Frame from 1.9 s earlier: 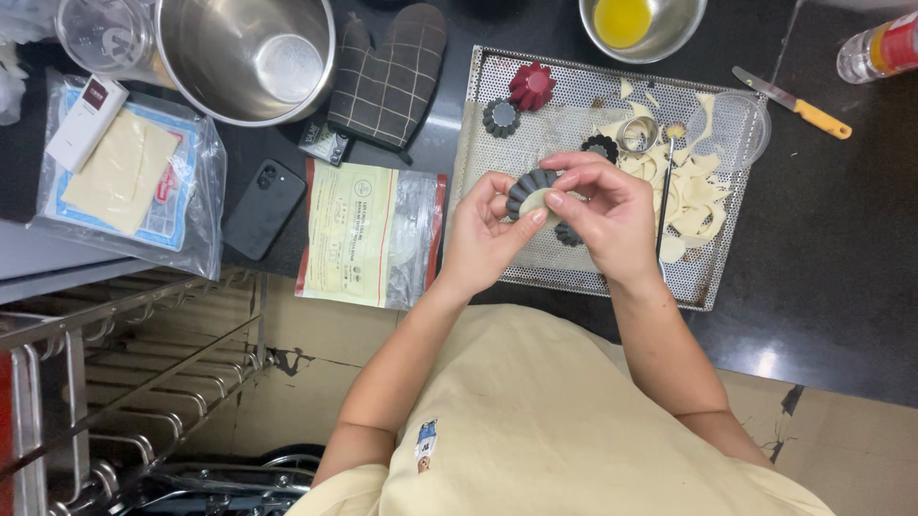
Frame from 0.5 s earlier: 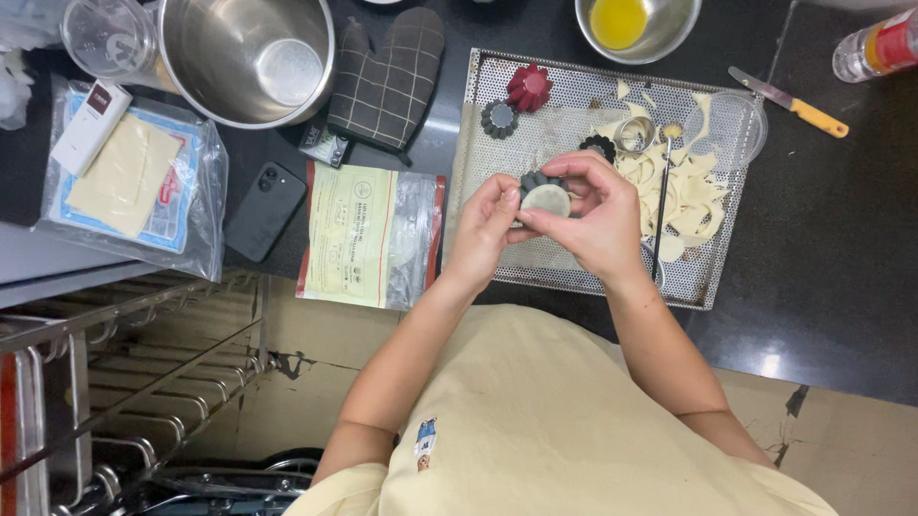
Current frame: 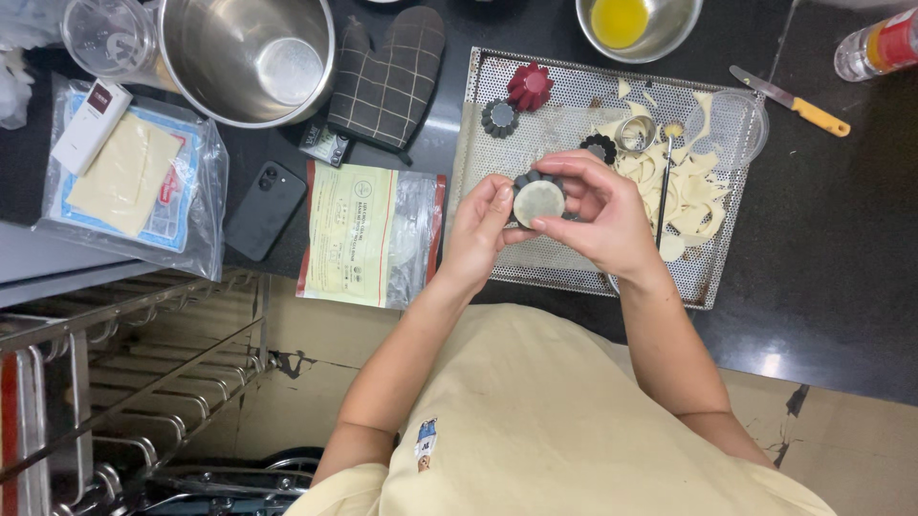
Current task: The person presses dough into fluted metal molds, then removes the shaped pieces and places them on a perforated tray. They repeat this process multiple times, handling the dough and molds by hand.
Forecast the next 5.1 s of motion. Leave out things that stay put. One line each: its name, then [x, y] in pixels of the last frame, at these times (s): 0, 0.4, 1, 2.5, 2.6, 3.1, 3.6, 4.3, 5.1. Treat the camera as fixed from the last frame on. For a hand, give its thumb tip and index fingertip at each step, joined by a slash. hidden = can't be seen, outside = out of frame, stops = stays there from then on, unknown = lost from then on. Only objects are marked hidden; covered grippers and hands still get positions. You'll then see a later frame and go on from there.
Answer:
dark fluted metal mold: [536, 198] [532, 202] [485, 182] [519, 198] [517, 206] [559, 262] [556, 301] [529, 238] hidden
dark fluted metal mold: hidden hidden [534, 188] [526, 189] [523, 200] [558, 267] [556, 305] [528, 242] [509, 160]
round dough disc: [539, 205] [535, 209] [490, 179] hidden hidden hidden hidden hidden hidden
yellow zip bag with red edges: [373, 236] [373, 236] [373, 236] [373, 236] [373, 236] [373, 236] [373, 236] [373, 236] [353, 229]
left hand: [506, 187]/[518, 198] [504, 190]/[517, 200] [460, 178]/[485, 170] [516, 206]/[522, 199] [534, 226]/[518, 208] [541, 287]/[543, 251] [535, 318]/[529, 296] [525, 267]/[520, 244] [394, 241]/[389, 232]
right hand: [539, 222]/[540, 170] [546, 210]/[541, 174] [531, 216]/[539, 168] [514, 220]/[534, 171] [517, 222]/[536, 180] [564, 278]/[578, 256] [566, 308]/[576, 293] [539, 265]/[540, 244] [450, 228]/[447, 219]

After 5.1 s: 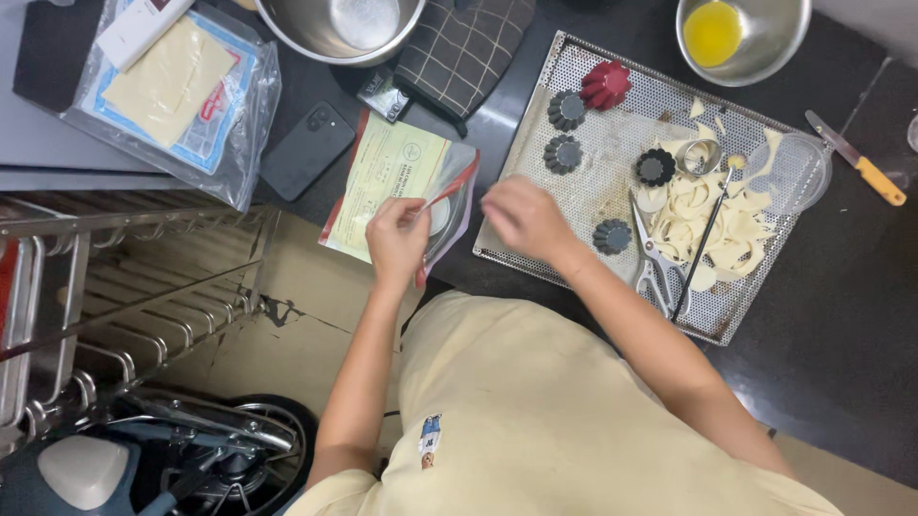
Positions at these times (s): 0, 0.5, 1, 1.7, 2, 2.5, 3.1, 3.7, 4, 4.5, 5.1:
round dough disc: hidden hidden hidden [543, 216] [549, 232] [578, 218] [565, 216] stops
long black-handled brush: [707, 236] [707, 236] [707, 236] [707, 236] [707, 236] [707, 236] [712, 240] [661, 179] [637, 173] [604, 170] [864, 112]
left hand: [428, 210]/[424, 200] [392, 195]/[389, 185] [417, 191]/[414, 180] [534, 233]/[523, 202] [552, 246]/[551, 219] [534, 240]/[535, 218] [548, 215]/[542, 212] [542, 217]/[537, 216] [538, 221]/[534, 219] [539, 219]/[535, 216] [541, 209]/[537, 208]
right hand: [488, 210]/[488, 200] [405, 223]/[392, 185] [380, 183]/[380, 162] [552, 219]/[551, 220] [574, 212]/[565, 218] [569, 231]/[572, 217] [702, 243]/[715, 231] [771, 144]/[769, 135] [660, 174]/[672, 175] [609, 176]/[616, 174] [816, 91]/[814, 86]

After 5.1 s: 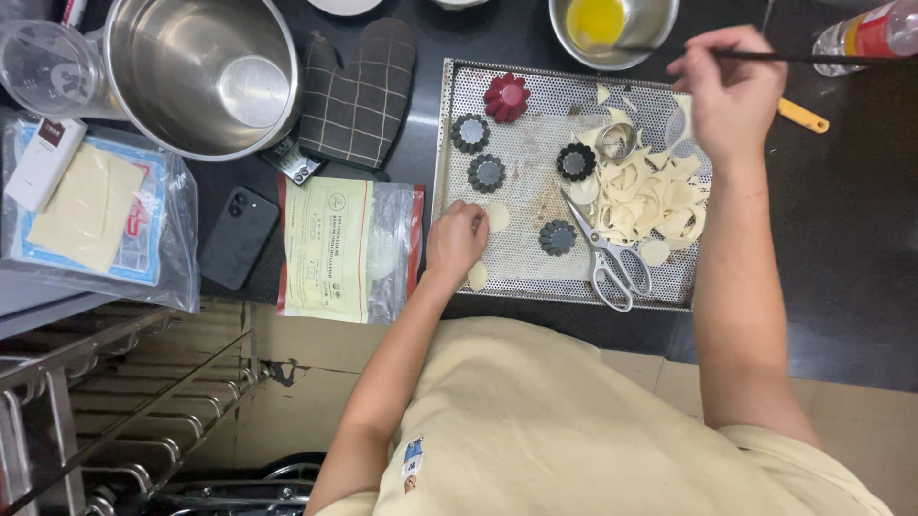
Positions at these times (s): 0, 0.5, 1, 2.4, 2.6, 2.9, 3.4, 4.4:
long black-handled brush: [746, 56] [695, 46] [610, 213] [644, 213] [661, 221] [614, 234] [576, 256] [565, 261]
left hand: [486, 218]/[482, 218] [487, 220]/[484, 219] [478, 214]/[470, 213] [483, 211]/[480, 205] [483, 211]/[484, 206] [472, 217]/[468, 214] stops
right hand: [696, 48]/[693, 43] [671, 33]/[662, 30] [584, 213]/[580, 207] [628, 205]/[623, 202] [644, 206]/[642, 203] [585, 232]/[582, 225] [557, 251]/[553, 245] [552, 257]/[549, 252]

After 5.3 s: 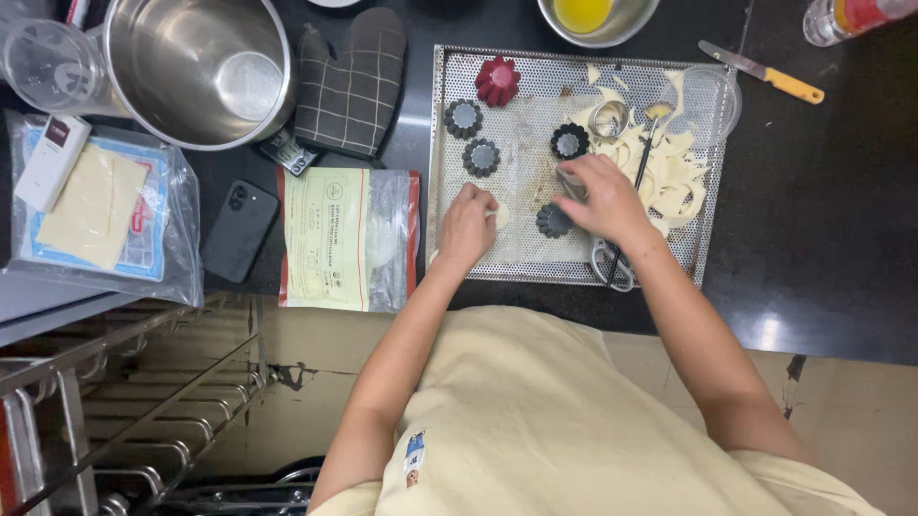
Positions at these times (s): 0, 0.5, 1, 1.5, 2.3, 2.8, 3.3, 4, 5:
dark fluted metal mold: [480, 158] [480, 158] [480, 158] [489, 160] [523, 185] [525, 196] [525, 195] [522, 199] [524, 190]
black fluted metal mold: [569, 142] [563, 141] [541, 158] [537, 156] [527, 152] stops
round dough disc: [498, 215] [497, 215] [485, 163] [489, 162] [526, 191] [527, 202] stops
left hand: [492, 218]/[492, 203] [504, 213]/[498, 211] [485, 155]/[479, 151] [488, 156]/[472, 146] [518, 195]/[515, 164] [531, 211]/[516, 169] [524, 202]/[517, 169] [526, 206]/[513, 170] [499, 187]/[510, 165]
right hand: [565, 197]/[566, 167] [553, 164]/[554, 125] [528, 170]/[550, 146] [486, 180]/[498, 142] [519, 211]/[526, 158] [521, 226]/[529, 166] [520, 224]/[527, 168] [517, 227]/[521, 169] [534, 194]/[522, 163]

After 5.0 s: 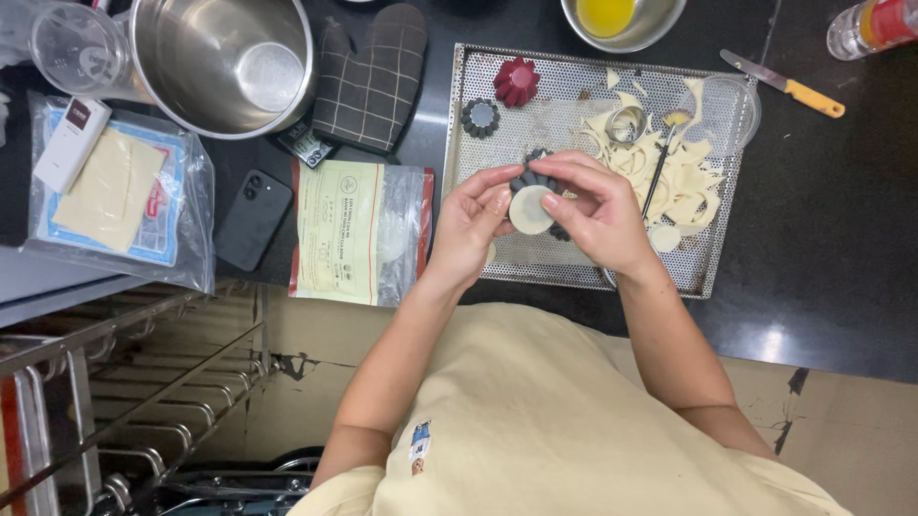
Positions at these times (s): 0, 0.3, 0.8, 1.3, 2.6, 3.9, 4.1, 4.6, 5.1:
dark fluted metal mold: [535, 198] [534, 199] [535, 204] [534, 204] [521, 185] [526, 193] [531, 195] [522, 182] [513, 187]
round dough disc: [532, 209] [531, 210] [538, 210] [537, 212] [520, 194] [526, 200] [531, 203] [524, 179] [520, 182]
left hand: [508, 191]/[520, 169] [506, 192]/[518, 170] [507, 195]/[519, 173] [507, 196]/[519, 173] [521, 202]/[501, 178] [505, 196]/[506, 180] [506, 198]/[509, 183] [497, 189]/[498, 167] [485, 194]/[494, 162]
right hand: [544, 200]/[533, 169] [535, 210]/[529, 169] [538, 210]/[533, 172] [534, 217]/[533, 176] [548, 191]/[550, 193] [553, 195]/[538, 166] [532, 202]/[535, 169] [539, 193]/[551, 158] [538, 203]/[532, 192]

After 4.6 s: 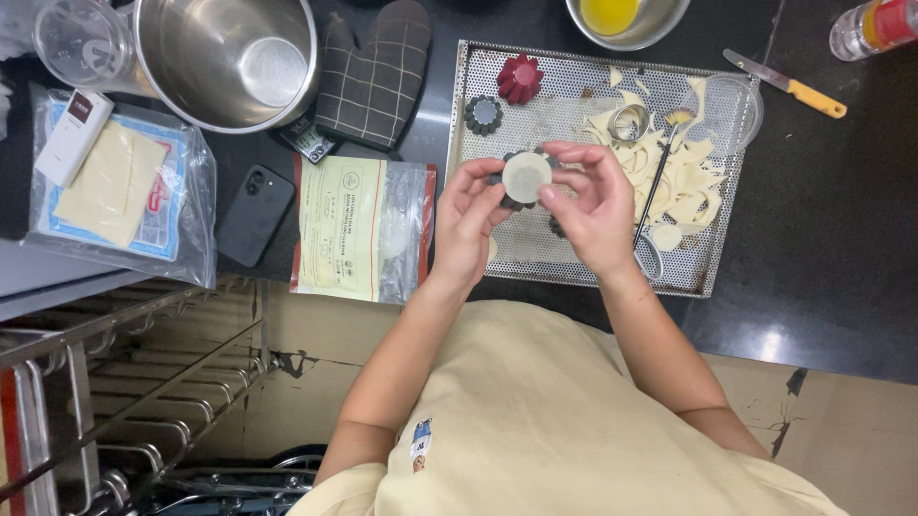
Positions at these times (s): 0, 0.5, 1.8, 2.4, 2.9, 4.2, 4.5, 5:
dark fluted metal mold: [524, 181] [515, 185] [520, 175] [519, 173] [523, 174] [544, 194] [539, 190] [535, 188]
round dough disc: [526, 178] [522, 181] [521, 182] [519, 183] [524, 184] [552, 200] [545, 197] [538, 194]
left hand: [499, 187]/[500, 165] [487, 192]/[496, 160] [511, 191]/[499, 160] [491, 187]/[491, 164] [507, 192]/[497, 163] [526, 196]/[532, 173] [527, 204]/[524, 171] [530, 204]/[519, 172]
right hand: [541, 191]/[553, 156] [540, 202]/[534, 190] [524, 216]/[522, 206] [540, 191]/[547, 185] [546, 189]/[553, 189] [542, 189]/[544, 183] [550, 181]/[541, 163] [541, 212]/[537, 165]

